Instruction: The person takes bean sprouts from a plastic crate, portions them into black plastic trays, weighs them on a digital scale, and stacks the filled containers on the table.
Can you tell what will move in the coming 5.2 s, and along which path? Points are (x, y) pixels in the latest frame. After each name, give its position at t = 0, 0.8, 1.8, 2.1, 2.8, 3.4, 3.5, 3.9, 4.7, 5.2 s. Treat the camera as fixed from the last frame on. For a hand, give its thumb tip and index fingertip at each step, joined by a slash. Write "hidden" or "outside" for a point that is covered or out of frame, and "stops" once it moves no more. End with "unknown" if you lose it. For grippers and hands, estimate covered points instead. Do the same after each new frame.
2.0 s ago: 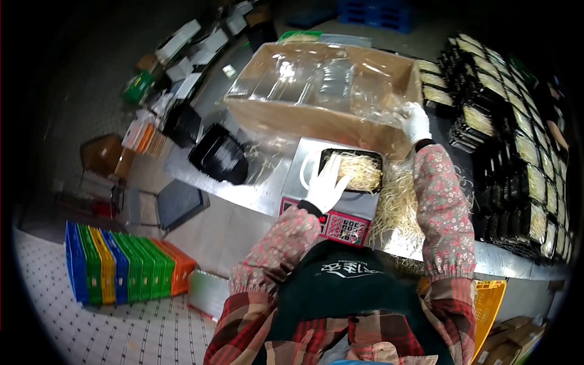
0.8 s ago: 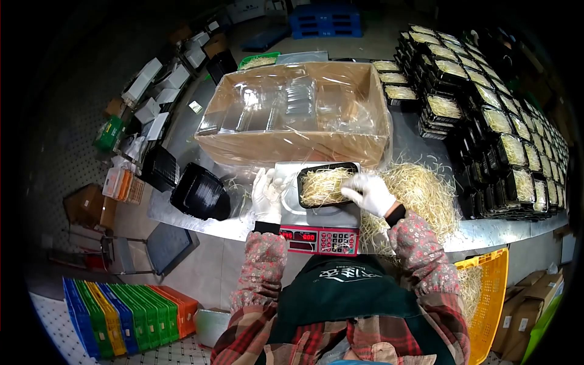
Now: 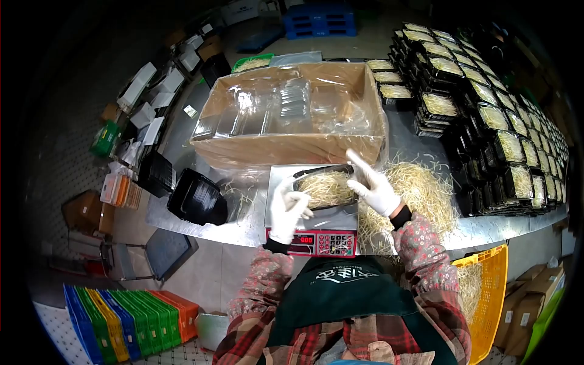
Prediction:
black plastic tray: (325, 187) (328, 192) (344, 204) (404, 140) (450, 97) (450, 97) (450, 97) (450, 97) hidden hidden
clear plastic lid: (321, 182) (327, 191) (345, 201) (403, 138) (451, 96) (451, 96) (451, 96) (451, 96) hidden hidden
black plastic tray: (195, 196) (195, 196) (195, 196) (195, 196) (195, 196) (161, 191) (169, 182) (423, 192) (428, 193) (428, 193)
large batch of bean sprouts: (468, 287) (468, 287) (468, 287) (468, 287) (468, 287) (468, 287) (468, 287) (468, 287) (468, 287) (452, 298)
left hand: (304, 199)/(290, 179) (300, 187)/(302, 176) (311, 208)/(309, 203) (327, 187)/(327, 177) (238, 210)/(208, 204) (173, 206)/(168, 207) (177, 190)/(172, 192) (402, 207)/(410, 205) (451, 321)/(453, 314) (431, 316)/(418, 320)
right hand: (350, 185)/(351, 154) (344, 170)/(345, 170) (368, 202)/(374, 197) (419, 134)/(426, 134) (454, 125)/(451, 124) (457, 205)/(454, 200) (463, 225)/(460, 219) (458, 287)/(455, 284) (442, 332)/(449, 335) (431, 324)/(425, 329)

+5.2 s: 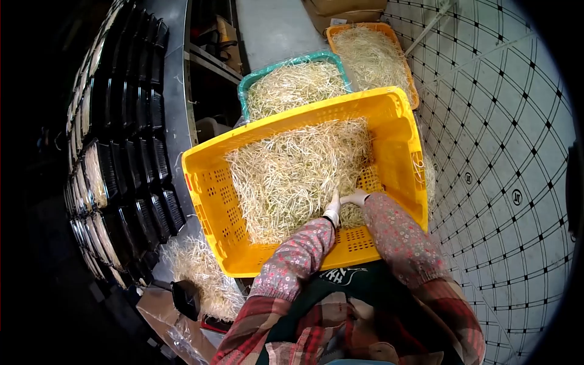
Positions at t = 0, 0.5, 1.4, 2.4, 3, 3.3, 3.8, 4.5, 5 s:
left hand: (334, 189)/(344, 198) (327, 170)/(337, 170) (307, 192)/(305, 180) (258, 191)/(251, 187) (251, 190)/(250, 187) (268, 183)/(261, 178) (256, 213)/(255, 211) (259, 196)/(254, 193) (260, 210)/(263, 206)
right hand: (340, 201)/(357, 185) (330, 174)/(342, 150) (322, 198)/(325, 173) (315, 171)/(330, 152) (302, 156)/(310, 139) (277, 191)/(282, 172) (283, 195)/(281, 181) (285, 175)/(294, 154) (312, 171)/(311, 161)

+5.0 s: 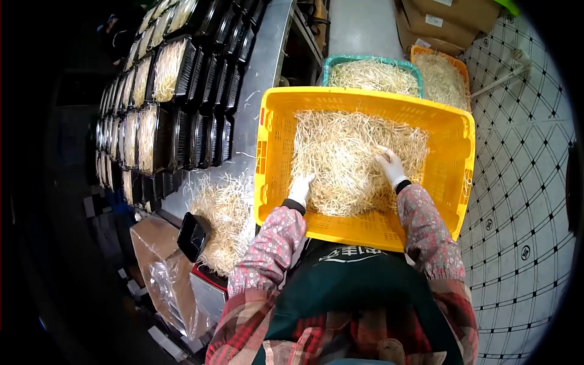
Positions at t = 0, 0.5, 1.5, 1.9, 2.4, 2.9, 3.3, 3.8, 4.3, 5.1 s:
black plastic tray: (193, 236) (193, 236) (193, 236) (193, 236) (193, 236) (193, 236) (193, 233) (200, 228) (197, 286) (196, 302)
handful of bean sprouts: hidden hidden hidden hidden hidden (356, 140) (345, 148) (274, 179) (190, 300) (196, 301)
large batch of bean sprouts: (354, 162) (355, 161) (356, 162) (357, 160) (355, 164) (336, 165) stops
left hand: (313, 173)/(315, 171) (336, 199)/(321, 183) (321, 185)/(331, 160) (328, 183)/(344, 148) (313, 174)/(321, 160) (236, 197)/(225, 187) (186, 257)/(185, 265) (188, 255)/(185, 250) (194, 312)/(195, 304) (194, 312)/(185, 310)
right hand: (376, 155)/(376, 147) (352, 162)/(357, 134) (358, 154)/(359, 137) (359, 197)/(362, 146) (388, 148)/(388, 139) (344, 159)/(362, 126) (343, 165)/(351, 134) (267, 218)/(259, 187) (191, 311)/(174, 308) (195, 316)/(186, 312)

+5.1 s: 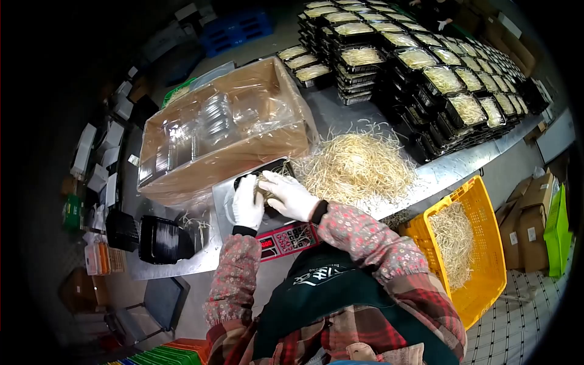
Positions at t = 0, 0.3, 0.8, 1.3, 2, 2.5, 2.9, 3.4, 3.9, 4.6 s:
left hand: (257, 192)/(253, 177) (309, 212)/(302, 192) (337, 195)/(325, 194) (330, 191)/(331, 197) (350, 157)/(351, 155) (330, 181)/(333, 174) (328, 187)/(325, 185) (331, 167)/(332, 164) (343, 181)/(334, 165) (340, 185)/(334, 152)
right hand: (274, 200)/(265, 182) (355, 167)/(369, 144) (367, 147)/(370, 133) (362, 160)/(361, 137) (361, 139)/(355, 132) (367, 136)/(365, 128) (363, 150)/(363, 134) (361, 151)/(359, 143) (352, 141)/(347, 134) (363, 180)/(349, 149)

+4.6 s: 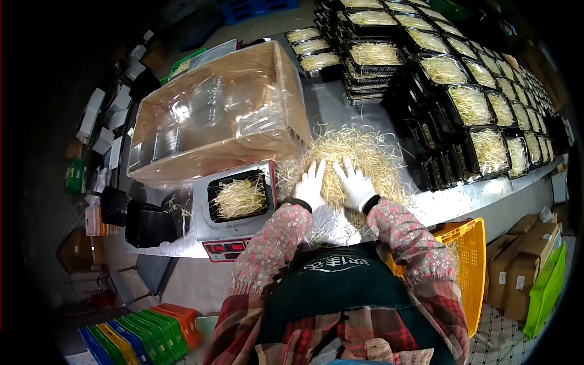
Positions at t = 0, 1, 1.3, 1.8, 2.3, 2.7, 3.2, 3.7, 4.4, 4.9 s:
handful of bean sprouts: hidden hidden hidden hidden (330, 180) (320, 192) (255, 179) (231, 199) (239, 196) (246, 193)
heap of bean sprouts: (345, 169) (342, 180) (346, 172) (347, 178) (339, 181) stops
left hand: (323, 201)/(321, 164) (322, 229)/(323, 190) (328, 207)/(325, 178) (315, 208)/(329, 186) (309, 241)/(311, 223) (246, 248)/(248, 235) (201, 198)/(197, 183) (221, 202)/(217, 186) (237, 210)/(227, 182) (245, 208)/(233, 179)
right hand: (348, 201)/(338, 165) (352, 211)/(352, 165) (355, 198)/(350, 178) (345, 182)/(350, 168) (322, 213)/(327, 174) (323, 204)/(327, 177) (261, 198)/(255, 166) (231, 216)/(220, 182) (255, 208)/(235, 169) (268, 186)/(273, 181)

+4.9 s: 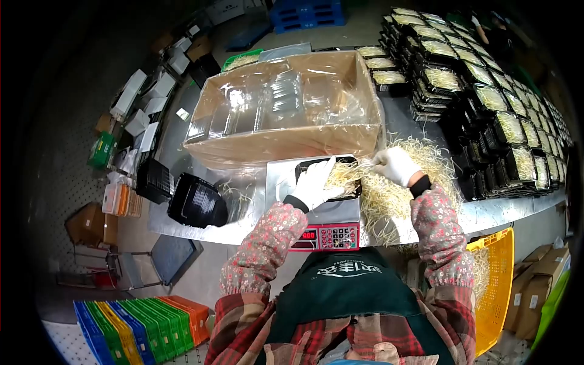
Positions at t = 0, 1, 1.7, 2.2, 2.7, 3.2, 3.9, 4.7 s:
clear plastic lid: hidden hidden hidden (343, 107) (343, 107) (338, 113) (273, 152) (249, 167)
handful of bean sprouts: (341, 176) (341, 178) (333, 178) stops
left hand: (340, 189)/(331, 160) (339, 191)/(333, 163) (327, 191)/(313, 159) (336, 190)/(327, 163) (331, 174)/(328, 160) (319, 161)/(321, 152) (250, 161)/(254, 148) (234, 190)/(231, 178)
right hand: (374, 168)/(377, 166) (355, 187)/(353, 168) (355, 169)/(357, 151) (328, 171)/(333, 162) (371, 134)/(374, 135) (352, 123)/(355, 122) (344, 145)/(338, 133) (382, 151)/(382, 145)

